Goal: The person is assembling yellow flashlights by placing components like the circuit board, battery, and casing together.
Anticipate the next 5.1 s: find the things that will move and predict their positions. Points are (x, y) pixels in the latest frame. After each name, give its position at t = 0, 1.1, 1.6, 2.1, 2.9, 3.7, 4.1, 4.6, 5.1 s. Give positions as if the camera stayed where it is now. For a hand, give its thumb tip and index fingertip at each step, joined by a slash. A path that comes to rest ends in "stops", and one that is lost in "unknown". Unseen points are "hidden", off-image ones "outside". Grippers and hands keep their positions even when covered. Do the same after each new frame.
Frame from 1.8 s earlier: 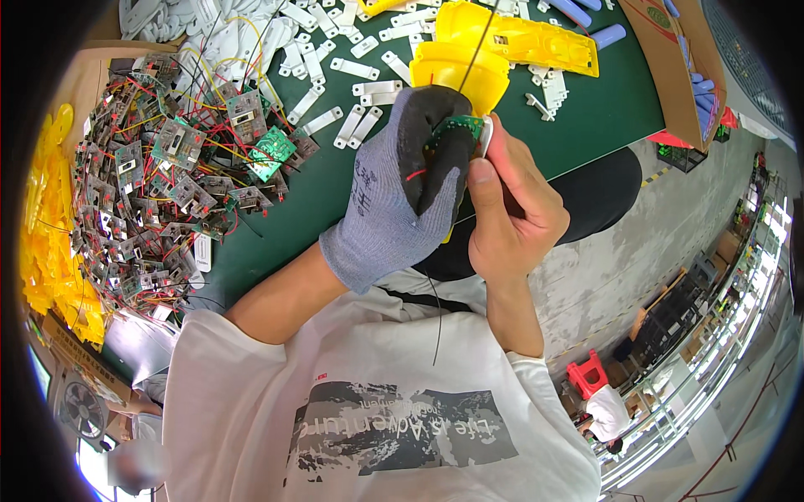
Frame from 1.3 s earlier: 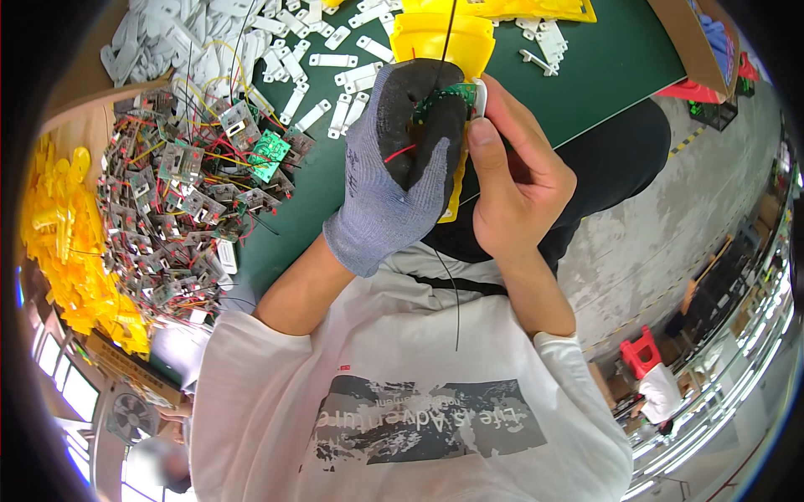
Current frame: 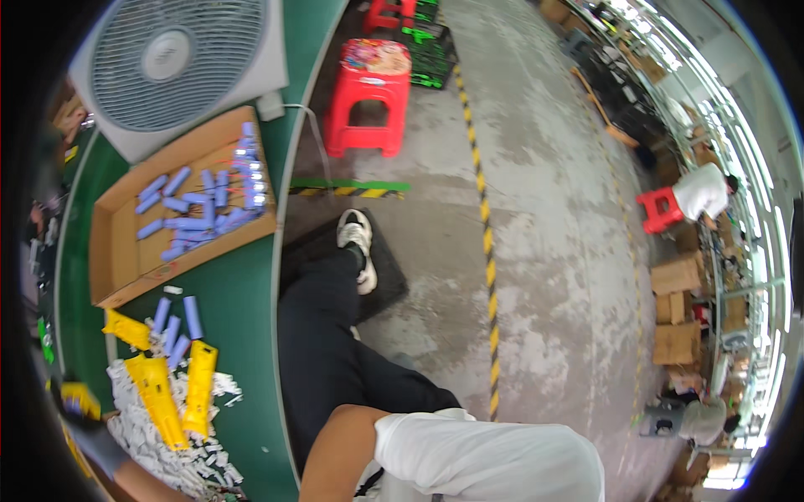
yellow flashlight casing with circuit board: (79, 399) hidden (88, 341) stops
yellow flashlight casing half: (161, 402) (161, 402) (161, 402) (144, 414) (144, 434) (271, 423) (324, 391) (334, 324) (318, 370)
left hand: (63, 389)/(60, 370) (82, 157)/(81, 164) (84, 304)/(75, 292) (185, 403)/(156, 391) (184, 407)/(156, 403) (301, 443)/(277, 410) (318, 451)/(285, 406) (343, 419)/(350, 378) (316, 436)/(303, 399)
right hand: outside (242, 473)/(206, 457) outside outside outside/(184, 491) (315, 472)/(317, 455) (310, 378)/(310, 360) (269, 336)/(262, 318) outside/(194, 496)

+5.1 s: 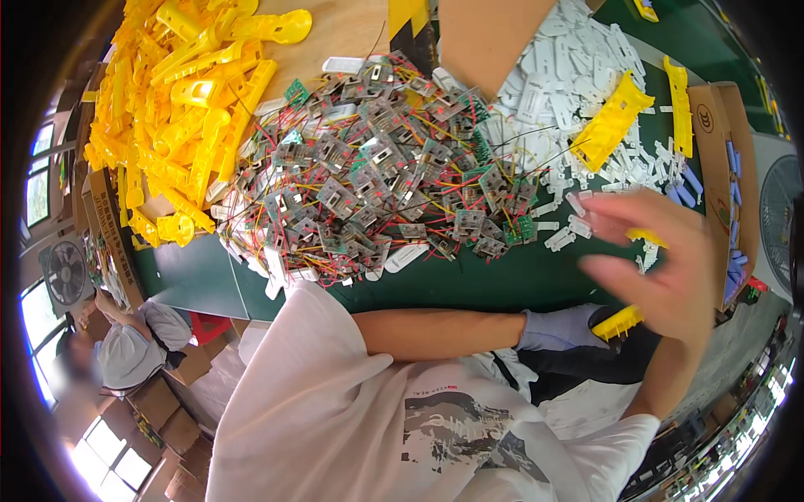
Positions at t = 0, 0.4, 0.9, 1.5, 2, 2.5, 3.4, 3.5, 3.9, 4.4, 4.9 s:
yellow flashlight casing half: (618, 323) (627, 323) (618, 306) (601, 306) (598, 309) (562, 286) (555, 290) (551, 306) (572, 266) (559, 272) (560, 260)
green circuit board with wires: hidden (538, 174) (640, 256) (695, 272) (702, 306) (707, 347) (654, 367) (649, 369) (625, 375) (629, 381) (620, 372)
left hand: (611, 360)/(626, 335) (617, 369)/(623, 353) (624, 348)/(635, 337) (612, 356)/(622, 336) (606, 354)/(616, 334) (606, 316)/(624, 290) (591, 315)/(604, 304) (595, 305)/(608, 290) (600, 279)/(607, 246) (584, 285)/(592, 246) (597, 300)/(603, 257)
right hand: (590, 266)/(589, 202) (545, 189)/(534, 159) (638, 264)/(647, 227) (694, 275)/(705, 256) (632, 257)/(639, 231) (696, 384)/(690, 363) (588, 327)/(611, 334) (587, 331)/(612, 324) (608, 408)/(638, 352) (616, 400)/(643, 370) (599, 401)/(631, 360)

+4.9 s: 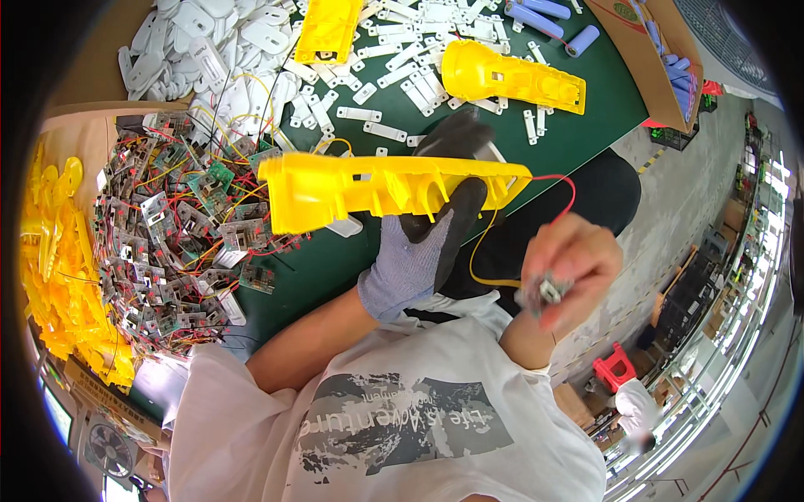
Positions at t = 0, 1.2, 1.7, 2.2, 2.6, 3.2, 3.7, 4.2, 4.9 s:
yellow flashlight casing half: (392, 187) (505, 175) (498, 168) (492, 188) (493, 192) (483, 189) (453, 155) (470, 187) (516, 211)
green circuit board with wires: (544, 294) (522, 188) (503, 171) (509, 167) (507, 165) (496, 167) (449, 147) (413, 157) hidden
left hand: (468, 205)/(449, 146) (491, 249)/(486, 143) (498, 217)/(487, 135) (473, 186)/(467, 134) (473, 174)/(471, 131) (463, 176)/(464, 145) (440, 179)/(446, 126) (422, 213)/(420, 153) (486, 218)/(518, 198)
right hand: (529, 347)/(555, 268) (533, 162)/(541, 167) (513, 147)/(529, 159) (535, 157)/(519, 180) (528, 162)/(524, 189) (513, 162)/(509, 190) (510, 200)/(526, 158) (489, 238)/(524, 170) (510, 243)/(529, 187)

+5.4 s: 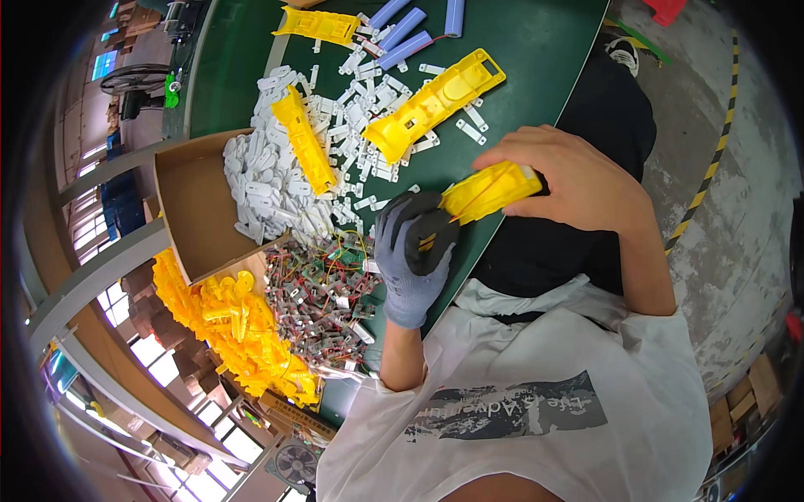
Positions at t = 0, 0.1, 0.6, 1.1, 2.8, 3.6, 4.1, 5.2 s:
yellow flashlight casing half: (475, 197) (467, 206) (473, 206) (482, 206) (482, 214) (495, 204) (498, 202) (464, 222)
small white plastic strip: (476, 117) (476, 117) (476, 117) (476, 117) (495, 189) (476, 212) hidden hidden
left hand: (451, 233)/(442, 216) (446, 229)/(436, 215) (454, 228)/(441, 219) (469, 237)/(454, 219) (476, 242)/(457, 224) (490, 227)/(476, 210) (493, 229)/(480, 206) (475, 233)/(459, 224)
right hand: (513, 207)/(485, 166) (508, 191)/(485, 152) (503, 128)/(504, 119) (529, 123)/(527, 110) (551, 229)/(521, 192) (270, 84)/(276, 77) (286, 121)/(283, 105) (474, 215)/(439, 200)

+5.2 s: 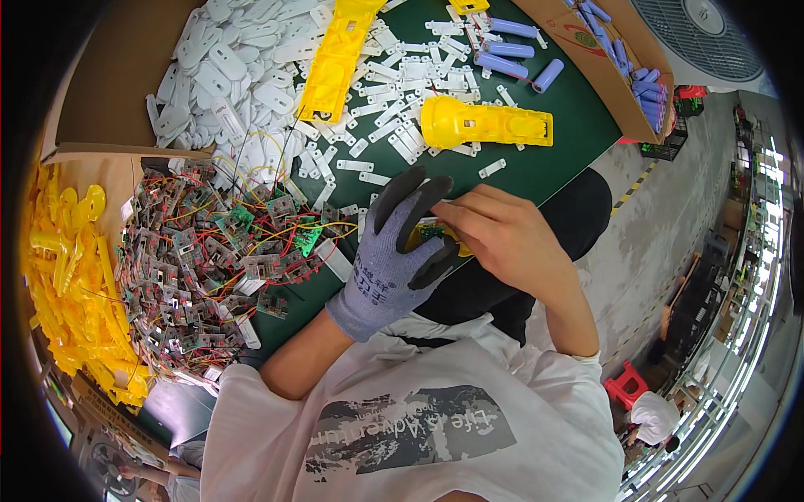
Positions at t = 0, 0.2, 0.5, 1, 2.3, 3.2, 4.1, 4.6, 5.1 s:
yellow flashlight casing half: (442, 236) (448, 234) (452, 235) (462, 240) (473, 254) (468, 228) (461, 232) stops
purple cylindrical battery: (546, 75) (546, 75) (546, 75) (546, 75) (546, 75) (548, 83) (473, 242) (484, 236) (485, 239)
left hand: (441, 251)/(447, 238) (443, 250)/(448, 236) (446, 252)/(454, 222) (448, 258)/(453, 240) (452, 260)/(459, 241) (440, 246)/(444, 235) (442, 253)/(446, 235) (446, 257)/(455, 211) (450, 252)/(460, 213)
right hand: (455, 233)/(438, 205) (463, 235)/(445, 207) (471, 233)/(453, 211) (476, 233)/(457, 222) (478, 241)/(457, 224) (553, 93)/(551, 78) (484, 250)/(481, 234) (478, 245)/(483, 240) (477, 248)/(485, 206)

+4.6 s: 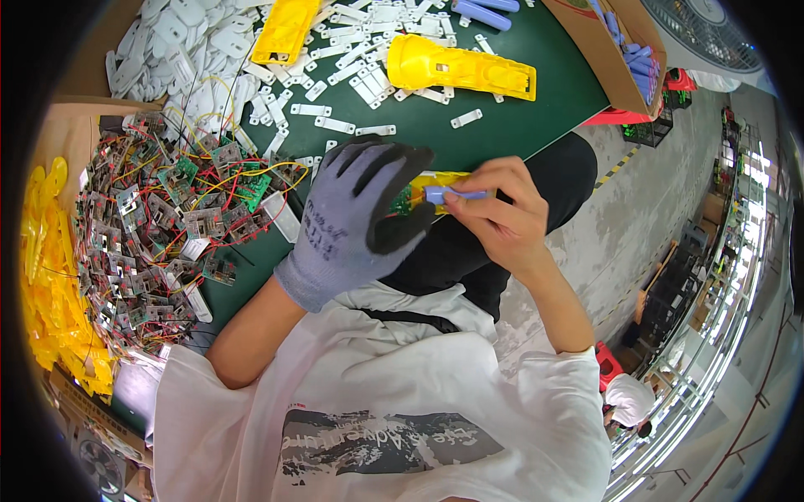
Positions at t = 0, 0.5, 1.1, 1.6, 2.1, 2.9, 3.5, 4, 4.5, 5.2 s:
yellow flashlight casing half: (427, 188) (422, 189) (367, 178) (406, 196) (427, 170) (407, 171) (382, 118) hidden hidden hidden
green circuit board with wires: (401, 201) (404, 201) (369, 160) (389, 179) (406, 188) (382, 131) (359, 80) hidden hidden hidden
purple cylindrical battery: (455, 195) (455, 197) (384, 234) hidden hidden hidden (405, 172) outside hidden hidden
white plastic switch cover: hidden hidden hidden (413, 177) (436, 189) (414, 199) hidden hidden hidden hidden
left hand: (412, 218)/(423, 163) (417, 212)/(428, 165) (377, 183)/(358, 138) (389, 190)/(387, 145) (410, 202)/(398, 166) (402, 214)/(393, 178) (383, 51)/(364, 38) unknown
right hand: (448, 206)/(454, 200) (448, 210)/(457, 161) (388, 271)/(418, 199) (414, 207)/(422, 158) (425, 217)/(438, 168) (416, 220)/(416, 178) (510, 177)/(464, 155) (459, 201)/(461, 208) (424, 217)/(432, 198) (423, 183)/(419, 178)

